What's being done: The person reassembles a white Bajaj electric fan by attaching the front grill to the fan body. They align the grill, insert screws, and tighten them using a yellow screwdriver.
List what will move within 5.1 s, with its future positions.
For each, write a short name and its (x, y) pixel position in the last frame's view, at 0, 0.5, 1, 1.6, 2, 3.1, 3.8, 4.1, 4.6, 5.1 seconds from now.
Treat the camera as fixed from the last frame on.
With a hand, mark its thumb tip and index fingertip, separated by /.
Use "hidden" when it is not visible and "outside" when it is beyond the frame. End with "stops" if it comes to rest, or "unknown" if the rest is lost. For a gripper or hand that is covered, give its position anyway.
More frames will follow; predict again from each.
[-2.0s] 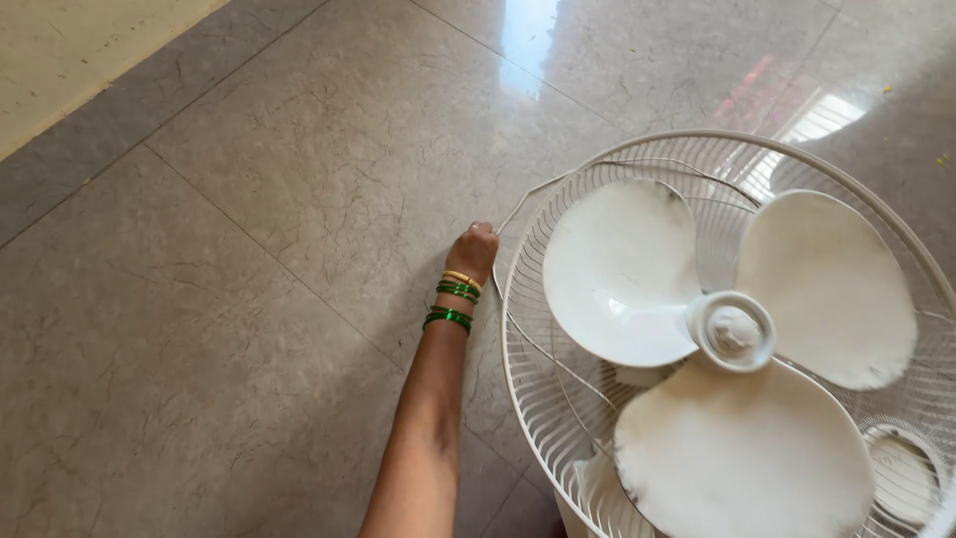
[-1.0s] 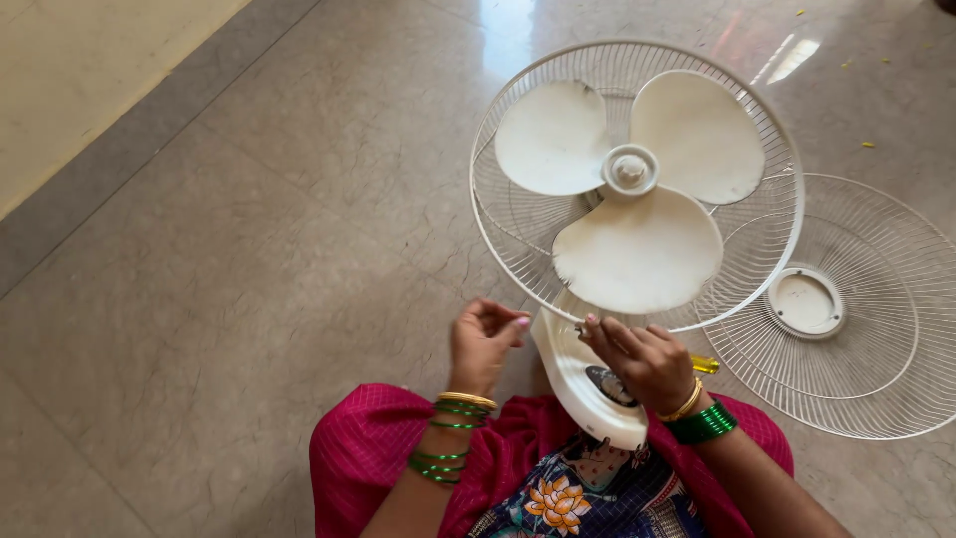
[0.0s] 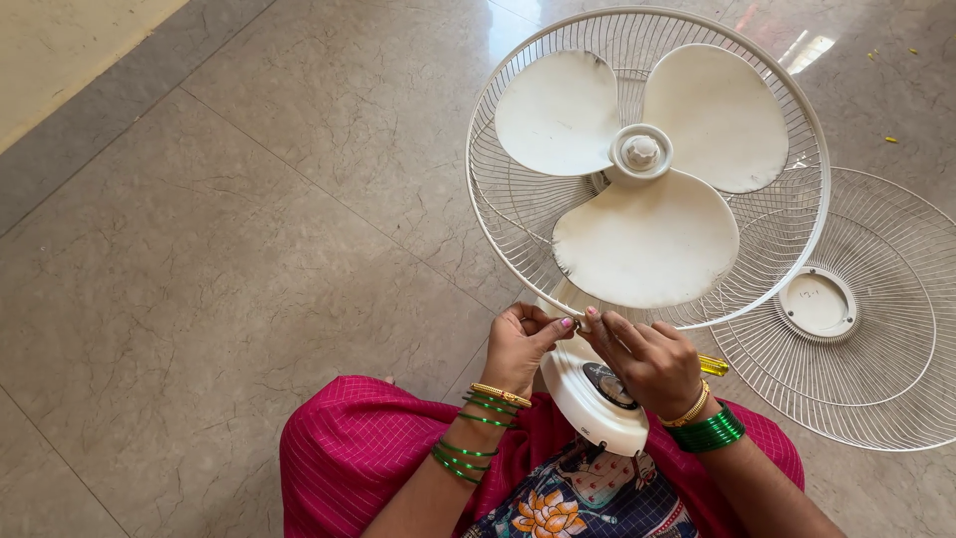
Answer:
left hand: (566, 320)/(550, 317) (571, 326)/(573, 324) (572, 331)/(571, 323) (573, 328)/(566, 318) (572, 328)/(572, 325) (570, 334)/(571, 328) (568, 333)/(555, 331) (571, 336)/(555, 335) (562, 335)/(549, 332) (559, 329)/(547, 334)

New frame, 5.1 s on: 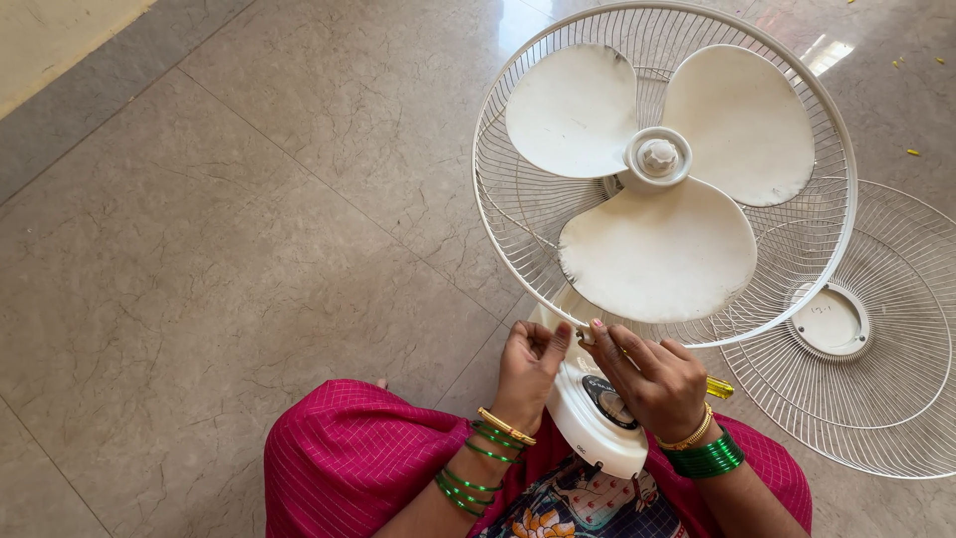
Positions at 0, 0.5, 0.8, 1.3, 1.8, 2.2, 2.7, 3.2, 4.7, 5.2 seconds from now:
left hand: (563, 333)/(550, 337) (571, 336)/(553, 337) (559, 333)/(548, 336) (573, 340)/(552, 335) (569, 346)/(549, 338) (573, 341)/(551, 337) (574, 333)/(572, 341) (567, 332)/(556, 327) (564, 332)/(565, 325) (566, 338)/(563, 320)

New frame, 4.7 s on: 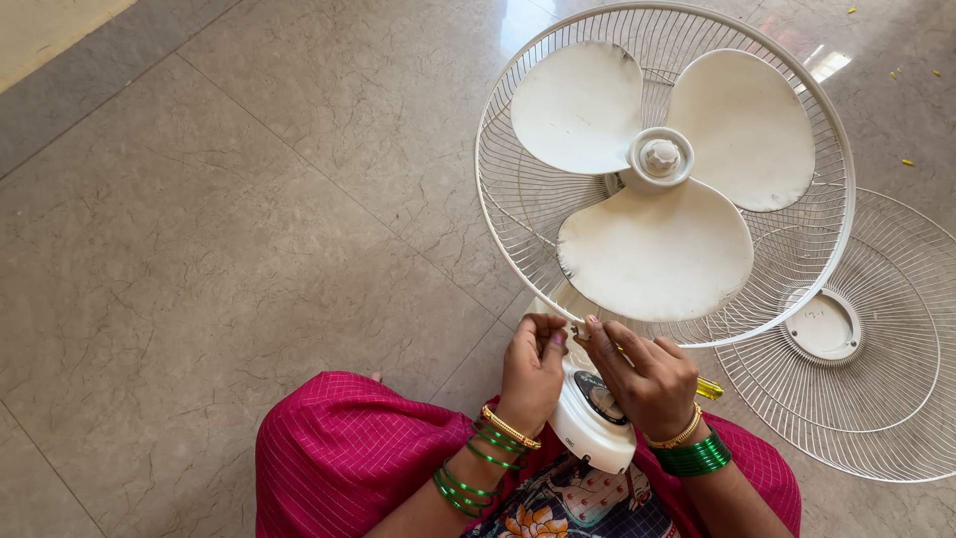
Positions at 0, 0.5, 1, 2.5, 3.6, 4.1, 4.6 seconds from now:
yellow screwdriver: (705, 387) (705, 387) (705, 387) hidden (751, 479) (687, 401) (669, 370)
left hand: (566, 329)/(568, 323) (567, 335)/(565, 317) (568, 327)/(566, 320) (598, 336)/(601, 335) (606, 335)/(604, 334) stops
right hand: (585, 346)/(590, 320) (587, 345)/(592, 319) (585, 344)/(592, 318) (615, 362)/(623, 318) (770, 448)/(772, 442) (701, 422)/(703, 387) (678, 392)/(681, 365)

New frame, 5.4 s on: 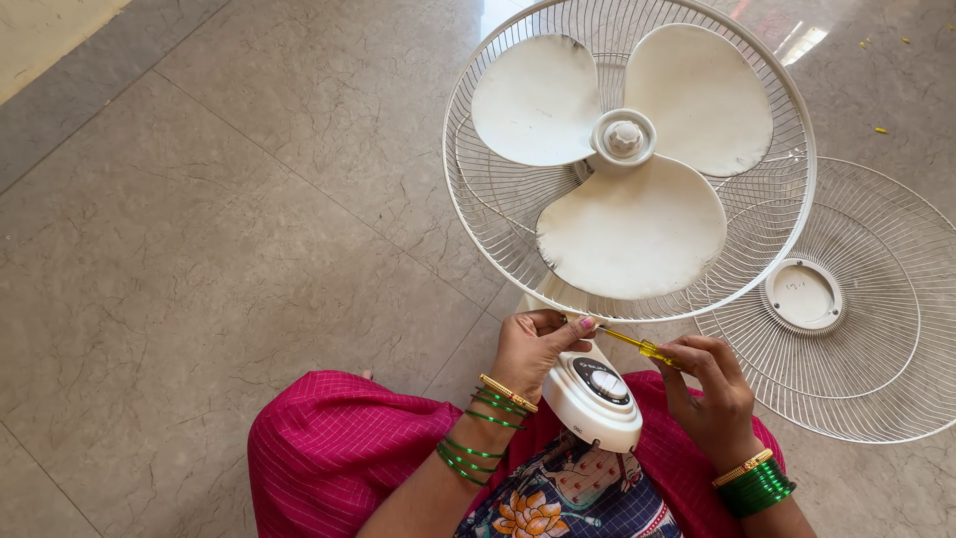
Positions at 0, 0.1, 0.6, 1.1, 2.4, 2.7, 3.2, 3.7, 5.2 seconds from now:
right hand: (659, 361)/(667, 346) (657, 360)/(665, 343) (663, 357)/(673, 346) (670, 355)/(682, 343) (688, 341)/(692, 338) (686, 353)/(691, 346) (692, 344)/(699, 333) (689, 350)/(687, 340) (670, 343)/(685, 344)

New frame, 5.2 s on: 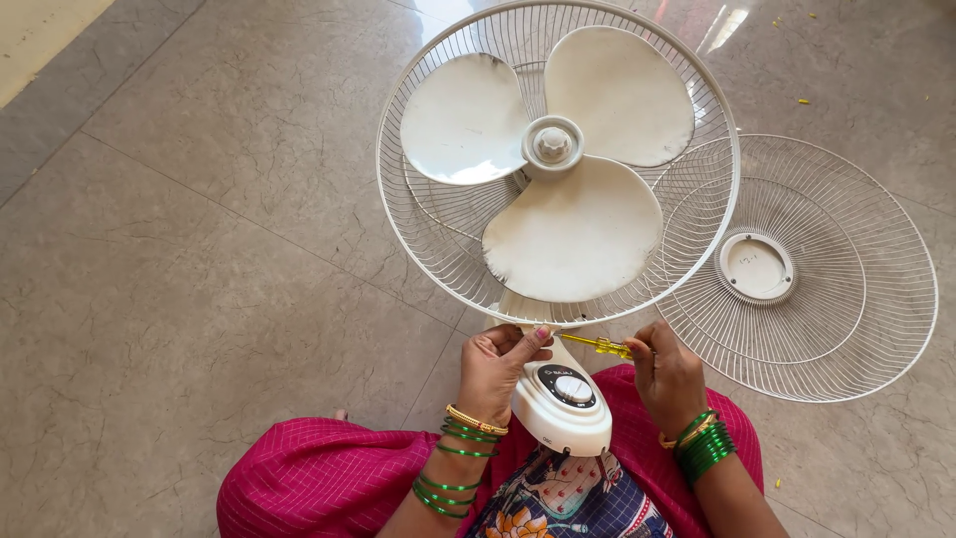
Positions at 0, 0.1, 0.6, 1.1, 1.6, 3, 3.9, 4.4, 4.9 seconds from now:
right hand: (626, 344)/(641, 342) (624, 353)/(644, 342) (623, 346)/(626, 344) (624, 354)/(628, 343) (618, 359)/(634, 347) (620, 361)/(630, 348) (617, 361)/(638, 336) (623, 344)/(621, 342) (622, 359)/(631, 347)

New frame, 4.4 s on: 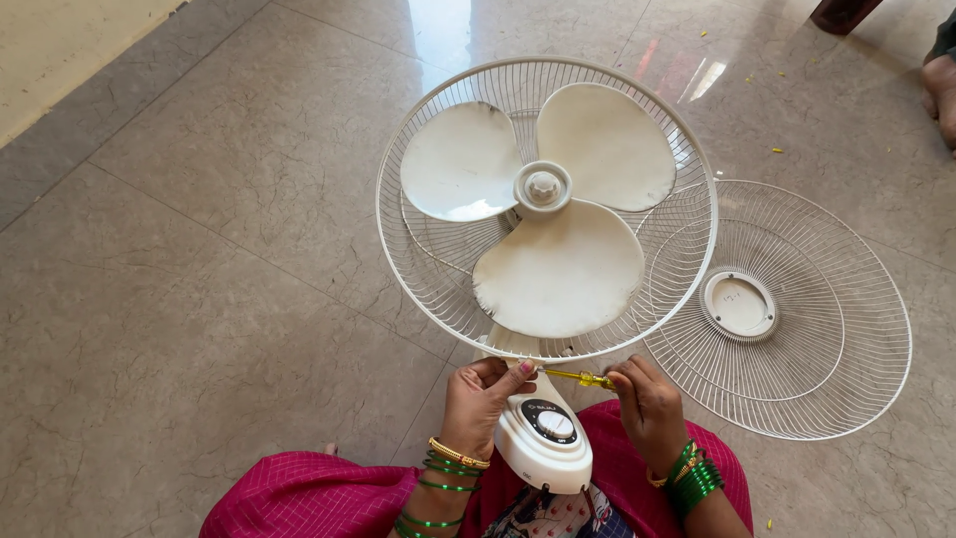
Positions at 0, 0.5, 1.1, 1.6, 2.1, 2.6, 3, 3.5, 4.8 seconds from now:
right hand: (610, 378)/(608, 375) (608, 393)/(617, 382) (620, 384)/(628, 377) (615, 391)/(629, 381) (621, 392)/(630, 376) (627, 377)/(631, 368) (617, 390)/(626, 376) (611, 386)/(616, 380) (603, 404)/(622, 391)

